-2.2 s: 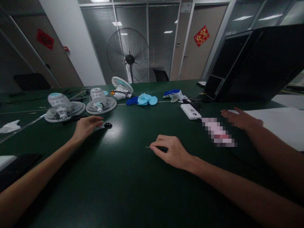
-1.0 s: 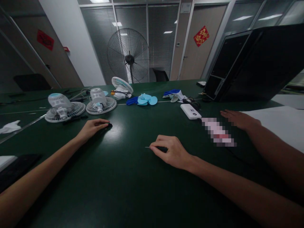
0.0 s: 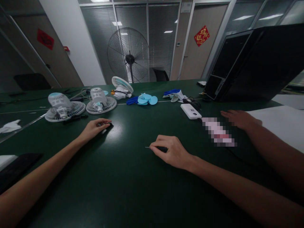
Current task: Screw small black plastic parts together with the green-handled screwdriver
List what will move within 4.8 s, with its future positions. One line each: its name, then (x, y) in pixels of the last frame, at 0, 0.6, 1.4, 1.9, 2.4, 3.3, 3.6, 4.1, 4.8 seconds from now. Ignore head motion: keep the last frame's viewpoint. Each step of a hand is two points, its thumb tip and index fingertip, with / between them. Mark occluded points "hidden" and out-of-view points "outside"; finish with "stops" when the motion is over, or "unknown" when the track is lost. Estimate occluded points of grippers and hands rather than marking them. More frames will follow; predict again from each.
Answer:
green-handled screwdriver: (159, 149) (159, 149) (158, 150) (158, 151) (158, 151) (160, 144) stops
small black plastic part: (110, 125) (109, 126) (141, 152) (141, 152) (141, 152) (142, 151) (133, 141) (121, 130) (108, 123)
tiny green circuit board: hidden hidden (140, 151) (140, 151) (140, 151) (146, 167) hidden hidden hidden
left hand: (110, 125)/(111, 122) (111, 126)/(109, 126) (141, 155)/(145, 141) (140, 155)/(146, 141) (140, 155)/(145, 141) (141, 156)/(147, 148) (143, 171)/(150, 168) (121, 132)/(124, 129) (100, 124)/(102, 123)
right hand: (152, 149)/(149, 149) (153, 149)/(149, 149) (152, 150)/(149, 151) (152, 151)/(149, 153) (153, 152)/(150, 153) (154, 143)/(150, 145) stops

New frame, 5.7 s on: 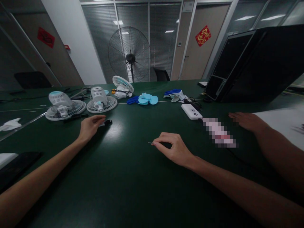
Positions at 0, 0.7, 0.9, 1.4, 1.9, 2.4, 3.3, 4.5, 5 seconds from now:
green-handled screwdriver: (162, 144) (161, 145) (161, 145) (161, 146) (161, 146) (161, 146) (161, 147) (161, 148) (159, 150)
small black plastic part: (109, 122) (109, 123) (109, 123) (109, 123) (108, 123) (108, 124) (110, 123) (144, 151) (144, 150)
tiny green circuit board: (103, 124) hidden hidden hidden hidden hidden hidden (142, 150) (143, 150)
left hand: (105, 120)/(105, 117) (108, 121)/(108, 120) (108, 122)/(109, 120) (109, 122)/(108, 121) (109, 122)/(108, 122) (109, 123)/(107, 122) (108, 126)/(111, 124) (143, 154)/(148, 151) (142, 153)/(148, 148)
right hand: (155, 144)/(152, 146) (155, 144)/(152, 147) (154, 145)/(151, 147) (154, 146)/(151, 148) (154, 146)/(151, 148) (154, 147)/(151, 148) (154, 148)/(151, 149) (155, 149)/(152, 150) (154, 150)/(151, 151)

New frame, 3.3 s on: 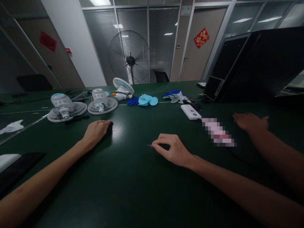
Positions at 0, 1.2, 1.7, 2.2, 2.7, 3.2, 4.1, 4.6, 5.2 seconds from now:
small black plastic part: (111, 124) (144, 150) (144, 150) (144, 149) (144, 149) (124, 128) (111, 124) stops
tiny green circuit board: hidden (142, 149) (143, 149) (143, 148) hidden hidden (106, 132) (103, 129) hidden
left hand: (110, 126)/(112, 124) (143, 153)/(148, 150) (142, 152)/(149, 148) (141, 152)/(147, 144) (141, 153)/(147, 144) (124, 132)/(127, 127) (107, 130)/(101, 130) (101, 128)/(102, 128) (113, 123)/(113, 122)

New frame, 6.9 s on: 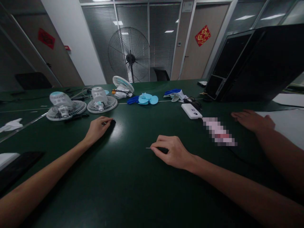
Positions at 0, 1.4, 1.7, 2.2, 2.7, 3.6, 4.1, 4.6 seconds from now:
small black plastic part: (113, 123) (113, 124) (113, 125) (111, 126) (135, 138) (142, 150) (143, 149) (118, 125)
left hand: (111, 122)/(114, 120) (115, 123)/(116, 122) (115, 123)/(114, 121) (113, 123)/(113, 123) (135, 140)/(138, 132) (141, 152)/(145, 139) (141, 153)/(147, 141) (118, 127)/(121, 123)

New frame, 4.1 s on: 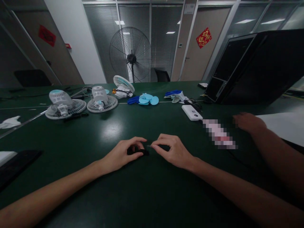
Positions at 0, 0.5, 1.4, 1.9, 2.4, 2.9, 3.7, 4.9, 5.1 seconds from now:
small black plastic part: (143, 151) (119, 126) stops
left hand: (142, 155)/(147, 143) (119, 128)/(122, 124) (114, 126)/(116, 124) (110, 124)/(112, 122) (115, 121)/(114, 121) (118, 119)/(116, 120) (120, 123)/(119, 124) (117, 122)/(117, 120) (117, 123)/(117, 121)

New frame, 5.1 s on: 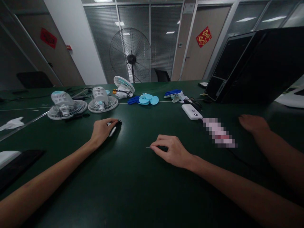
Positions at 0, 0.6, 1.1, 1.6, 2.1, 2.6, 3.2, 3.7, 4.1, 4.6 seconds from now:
small black plastic part: (118, 124) (118, 124) (119, 124) (143, 140) (145, 145) (145, 147) (124, 125) (109, 119) stops
left hand: (117, 122)/(118, 121) (118, 123)/(117, 122) (118, 124)/(119, 123) (138, 143)/(142, 141) (142, 149)/(145, 143) (142, 150)/(146, 143) (122, 127)/(125, 125) (107, 122)/(110, 119) (108, 121)/(110, 118) (110, 119)/(111, 117)
right hand: (153, 149)/(150, 149) (154, 149)/(150, 149) (153, 150)/(150, 149) (156, 144)/(154, 143) (156, 147)/(155, 147) stops

